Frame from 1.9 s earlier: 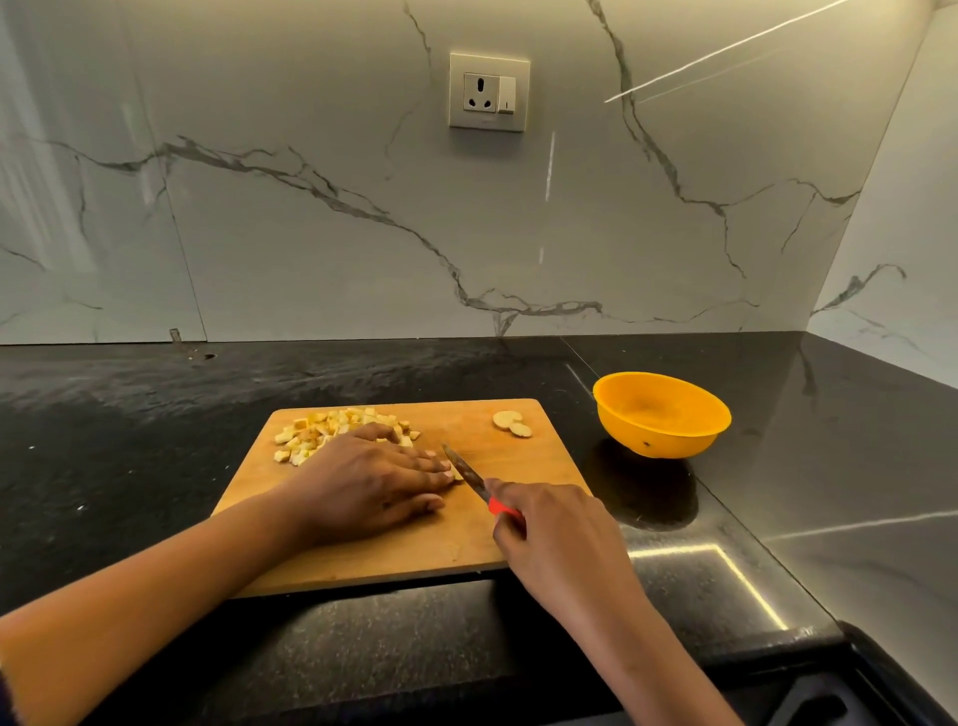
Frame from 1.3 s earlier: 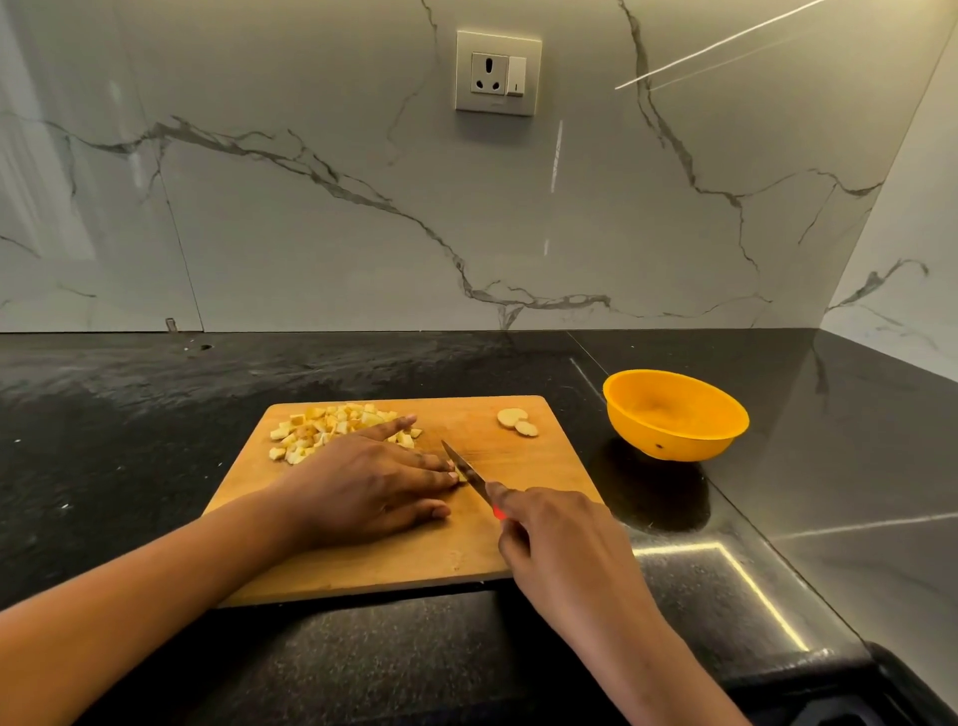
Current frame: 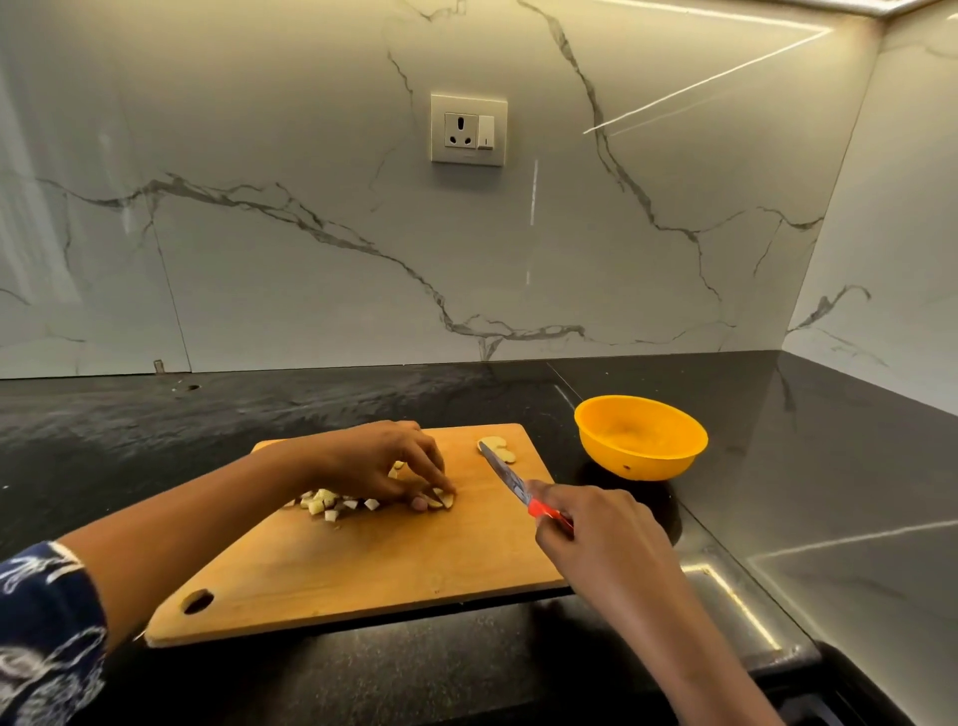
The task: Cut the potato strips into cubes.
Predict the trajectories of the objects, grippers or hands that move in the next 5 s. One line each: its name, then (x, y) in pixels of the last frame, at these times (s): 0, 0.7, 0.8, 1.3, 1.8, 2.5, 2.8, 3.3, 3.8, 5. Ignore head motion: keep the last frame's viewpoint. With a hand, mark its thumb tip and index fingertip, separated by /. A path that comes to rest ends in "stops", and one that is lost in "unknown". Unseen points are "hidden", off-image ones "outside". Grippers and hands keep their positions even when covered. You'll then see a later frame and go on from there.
small knife with red handle: (525, 495) (522, 513) (525, 521) (515, 523) (513, 517) (473, 504) (469, 502) (462, 507) (452, 491) (522, 447)
potato slice cut into strips: (442, 498) (444, 504) (445, 503) (450, 490) (447, 478) (447, 478) (447, 478) (447, 478) (447, 478) hidden
left hand: (427, 495)/(461, 488) (461, 519)/(456, 473) (446, 513)/(456, 462) (459, 485)/(453, 487) (431, 510)/(457, 463) (421, 516)/(453, 467) (417, 517)/(451, 469) (414, 516)/(449, 470) (413, 516)/(450, 469) (391, 430)/(387, 422)
right hand: (530, 497)/(520, 446) (520, 505)/(511, 449) (524, 512)/(515, 457) (513, 517)/(506, 463) (512, 513)/(503, 462) (472, 511)/(465, 459) (469, 511)/(460, 459) (462, 506)/(453, 451) (450, 507)/(443, 461) (524, 450)/(532, 409)

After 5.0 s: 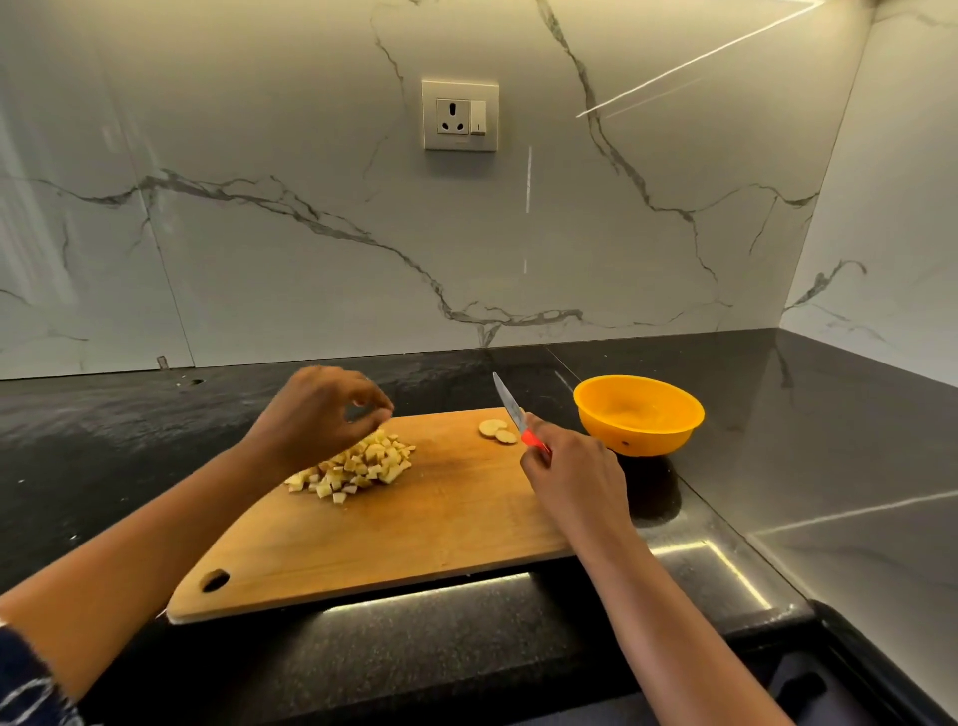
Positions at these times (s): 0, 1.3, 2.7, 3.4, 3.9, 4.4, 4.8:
small knife with red handle: (522, 427) (516, 432) (501, 475) (492, 499) (476, 488) (527, 530) (541, 461)
small potato slice: (507, 437) (446, 481) stops
left hand: (394, 414)/(390, 406) (451, 484)/(458, 483) (421, 512)/(450, 459) (430, 513)/(466, 469) (427, 503)/(465, 472) (429, 503)/(466, 472) (437, 474)/(448, 449)
right hand: (524, 430)/(531, 389) (519, 439)/(520, 398) (503, 483)/(500, 435) (494, 499)/(479, 451) (478, 492)/(460, 445) (531, 531)/(499, 480) (551, 465)/(526, 423)

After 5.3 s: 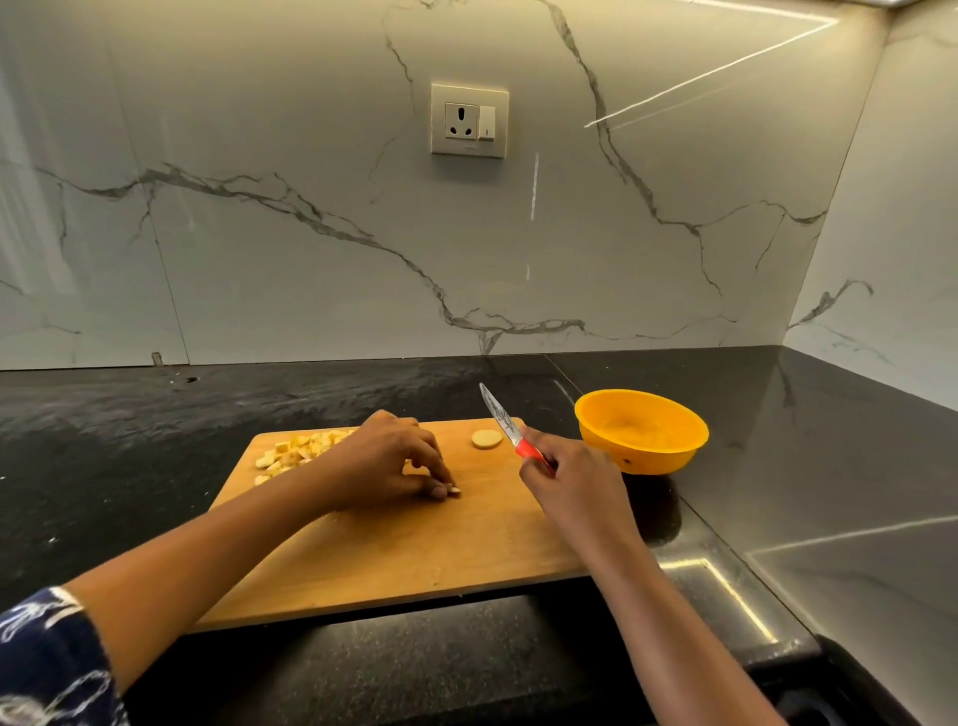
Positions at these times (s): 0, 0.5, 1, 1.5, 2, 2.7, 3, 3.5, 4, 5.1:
small knife with red handle: (516, 439) (515, 451) (490, 481) (464, 523) (441, 546) (435, 536) (462, 571) (434, 485) (462, 488) (493, 503)
left hand: (449, 489)/(460, 478) (432, 484)/(455, 466) (417, 486)/(419, 473) (418, 501)/(414, 483) (419, 499)/(413, 492) (418, 497)/(411, 489) (413, 493)/(406, 484) (341, 431)/(349, 397) (367, 469)/(394, 410) (435, 488)/(443, 473)
right hand: (519, 448)/(521, 410) (520, 462)/(518, 419) (492, 491)/(487, 438) (465, 523)/(454, 459) (442, 548)/(428, 478) (437, 538)/(423, 481) (465, 556)/(436, 502) (447, 481)/(415, 432) (513, 579)/(462, 506) (492, 507)/(479, 450)

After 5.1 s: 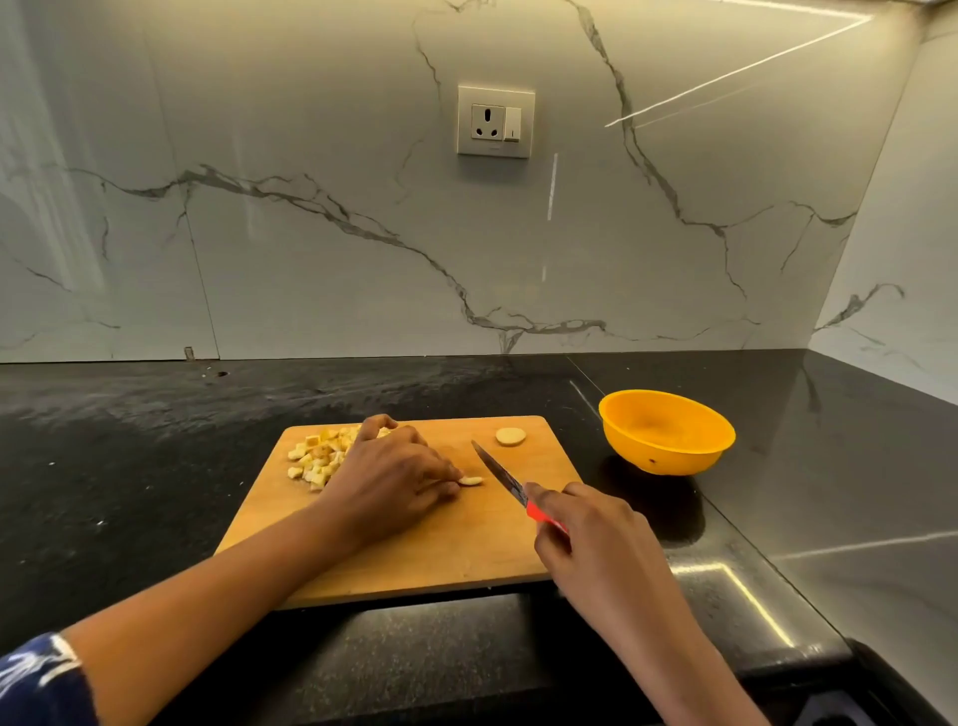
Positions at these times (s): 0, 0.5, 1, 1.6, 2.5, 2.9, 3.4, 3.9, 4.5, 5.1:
small knife with red handle: (522, 498) (503, 509) (497, 508) (510, 496) (531, 465) (540, 462) (576, 454) (572, 465) (523, 508) (511, 505)
large round potato slice: (510, 436) (510, 436) (510, 436) (510, 436) (510, 436) (510, 436) (515, 436) (479, 484) stops
left hand: (463, 483)/(470, 469) (463, 496)/(480, 472) (467, 499)/(480, 473) (459, 470)/(459, 435) (425, 498)/(443, 439) (433, 448)/(426, 423) (526, 441)/(517, 425) (467, 484)/(506, 453) (447, 529)/(482, 486) (451, 523)/(485, 483)
right hand: (521, 502)/(508, 446) (505, 509)/(493, 451) (495, 510)/(482, 470) (528, 498)/(492, 448) (538, 476)/(518, 431) (553, 477)/(535, 432) (586, 471)/(576, 425) (570, 476)/(570, 427) (526, 509)/(513, 458) (513, 510)/(495, 463)

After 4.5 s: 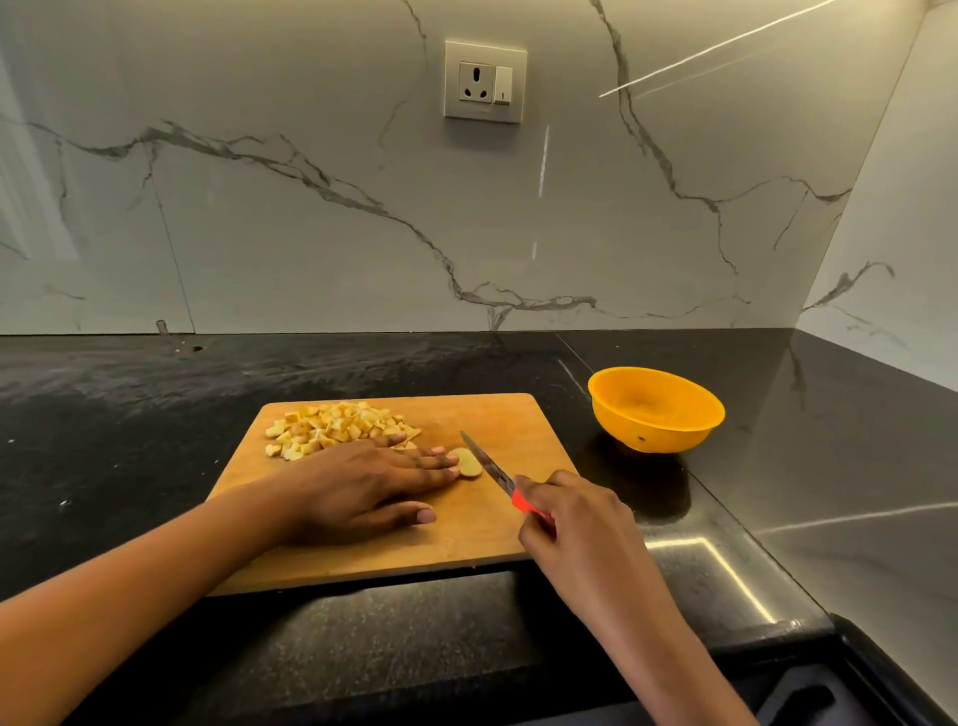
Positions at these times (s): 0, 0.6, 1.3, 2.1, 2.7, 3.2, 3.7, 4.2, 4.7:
small knife with red handle: (509, 486) (497, 483) (498, 479) (497, 489) (477, 477) (516, 527) (512, 394) (518, 405) (533, 401)
left hand: (430, 509)/(468, 464) (434, 502)/(471, 460) (430, 496)/(468, 456) (429, 498)/(466, 454) (431, 498)/(467, 453) (431, 499)/(467, 456) (467, 462)/(488, 436) (471, 447)/(488, 449) (485, 447)/(502, 449)
right hand: (512, 487)/(500, 436) (499, 489)/(480, 440) (496, 478)/(481, 429) (503, 491)/(481, 440) (476, 486)/(461, 432) (518, 533)/(490, 470) (515, 407)/(516, 367) (521, 417)/(527, 377) (534, 415)/(545, 371)

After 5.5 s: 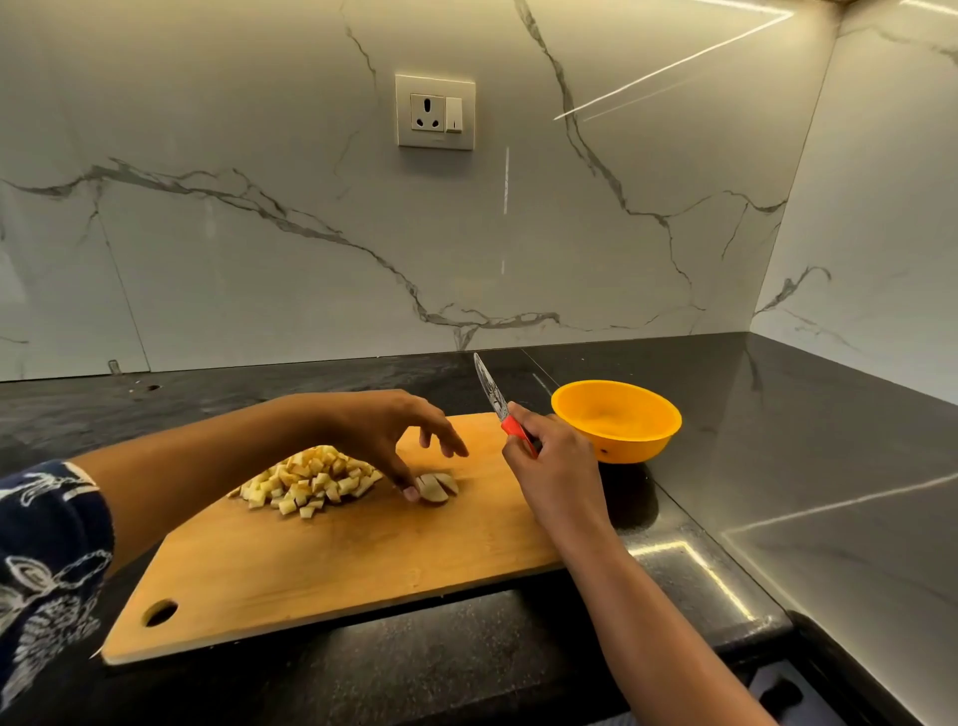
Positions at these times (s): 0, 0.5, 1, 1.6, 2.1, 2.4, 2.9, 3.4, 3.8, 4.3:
small knife with red handle: (506, 416) (502, 422) (480, 502) (469, 498) (491, 495) (486, 501) (460, 496) (454, 492) (443, 488) (458, 496)
left hand: (429, 489)/(468, 457) (444, 472)/(438, 455) (446, 508)/(421, 441) (437, 499)/(417, 437) (418, 494)/(427, 423) (389, 506)/(424, 455) (387, 515)/(429, 466) (385, 516)/(429, 465) (386, 518)/(430, 466) (380, 516)/(421, 467)
right hand: (505, 427)/(515, 386) (503, 432)/(508, 391) (473, 497)/(466, 461) (457, 497)/(455, 460) (483, 494)/(479, 450) (481, 501)/(474, 449) (456, 500)/(450, 447) (452, 496)/(443, 446) (440, 505)/(429, 465) (455, 499)/(446, 445)

